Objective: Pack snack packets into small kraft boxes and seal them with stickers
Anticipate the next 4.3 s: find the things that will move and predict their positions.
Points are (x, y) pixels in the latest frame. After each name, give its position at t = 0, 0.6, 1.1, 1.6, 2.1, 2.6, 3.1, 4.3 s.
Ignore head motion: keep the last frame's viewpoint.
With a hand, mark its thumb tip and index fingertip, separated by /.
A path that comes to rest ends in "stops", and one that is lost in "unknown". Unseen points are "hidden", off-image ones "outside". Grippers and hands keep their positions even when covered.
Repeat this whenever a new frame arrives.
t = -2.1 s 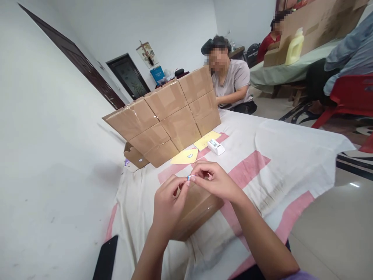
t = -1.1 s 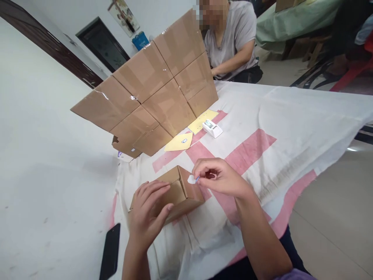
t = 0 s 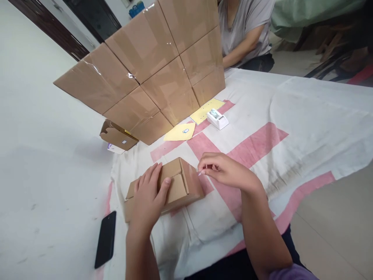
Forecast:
small blue and white sticker: (201, 173) (196, 185) (191, 190) (190, 186) stops
right hand: (203, 170)/(202, 176) (198, 190)/(199, 188) (192, 194)/(195, 190) (191, 189)/(193, 185) (190, 187)/(192, 183) (191, 186)/(192, 183) (190, 186)/(191, 183) (189, 179)/(187, 170)

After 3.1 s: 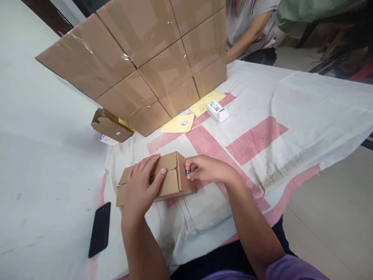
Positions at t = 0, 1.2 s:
right hand: (189, 177)/(190, 174) (189, 170)/(186, 162)

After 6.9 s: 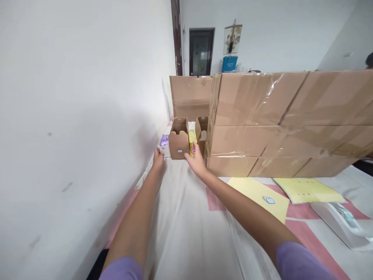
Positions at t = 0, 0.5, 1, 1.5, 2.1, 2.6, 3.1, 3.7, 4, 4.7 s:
small kraft box: (179, 140) (174, 142) (171, 177) outside hidden hidden hidden hidden hidden hidden
purple packet: (164, 145) (160, 148) (132, 196) (171, 224) outside hidden hidden hidden hidden hidden
left hand: (164, 146)/(161, 144) (159, 150)/(158, 149) (135, 188)/(139, 185) unknown
right hand: (185, 154)/(190, 141) (179, 152)/(185, 145) (178, 208)/(184, 189) unknown

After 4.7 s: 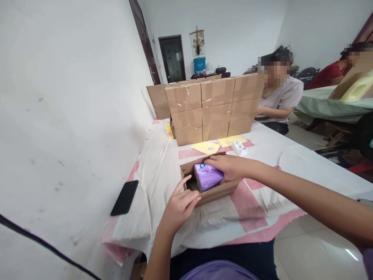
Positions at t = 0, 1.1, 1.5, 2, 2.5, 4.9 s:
small kraft box: (210, 180) (211, 183) (215, 185) (216, 186) (214, 184) (211, 177)
purple packet: (208, 176) (202, 185) (213, 177) (213, 177) (213, 177) hidden
left hand: (197, 197)/(200, 201) (196, 198)/(200, 202) (197, 192)/(200, 196) (194, 188)/(196, 181) (188, 181)/(189, 165) (208, 190)/(207, 174)
right hand: (219, 180)/(204, 167) (211, 184)/(206, 179) (260, 169)/(248, 163) (237, 176)/(230, 171) (233, 177)/(234, 160) (241, 142)/(243, 144)

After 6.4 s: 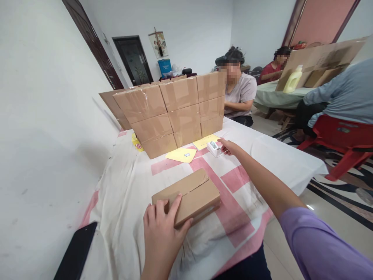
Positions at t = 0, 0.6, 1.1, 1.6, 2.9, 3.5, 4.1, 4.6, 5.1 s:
left hand: (184, 215)/(179, 195) (184, 215)/(179, 195) (184, 216)/(179, 196) (184, 216)/(179, 196) (184, 215)/(179, 197) (185, 214)/(178, 196) (185, 214)/(178, 195) (187, 211)/(179, 195) (174, 224)/(172, 205)
right hand: (218, 140)/(220, 145) (215, 142)/(216, 144) (218, 147)/(218, 147) (221, 153)/(221, 153) (218, 153)/(221, 153) (217, 151)/(219, 153) (219, 148)/(218, 148) (219, 150)/(218, 150) (215, 158)/(226, 159)

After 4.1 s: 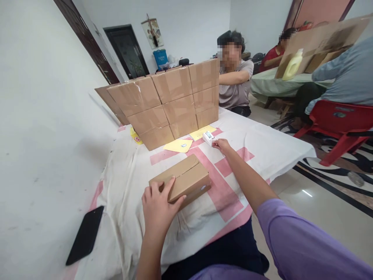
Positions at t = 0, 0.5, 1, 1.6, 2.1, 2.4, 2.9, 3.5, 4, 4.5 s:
small kraft box: (180, 181) (177, 181) (178, 184) (189, 182) stops
piece of clear tape: hidden (211, 145) (204, 141) (181, 164) (186, 168) (186, 171) (187, 172) (189, 172) stops
left hand: (179, 194)/(172, 178) (180, 191)/(173, 178) (169, 202)/(166, 187) (205, 203)/(187, 185) (210, 203)/(189, 186) (210, 202)/(189, 187) (209, 202)/(189, 186) (211, 203)/(188, 186) (209, 202)/(189, 186) (207, 201)/(189, 185)
right hand: (213, 137)/(212, 137) (213, 138)/(212, 139) (204, 143)/(214, 144) (177, 167)/(190, 165) (189, 171)/(193, 169) (187, 174)/(192, 174) (191, 176)/(193, 175) (191, 175)/(204, 168) (194, 178)/(187, 177) (198, 179)/(189, 177)

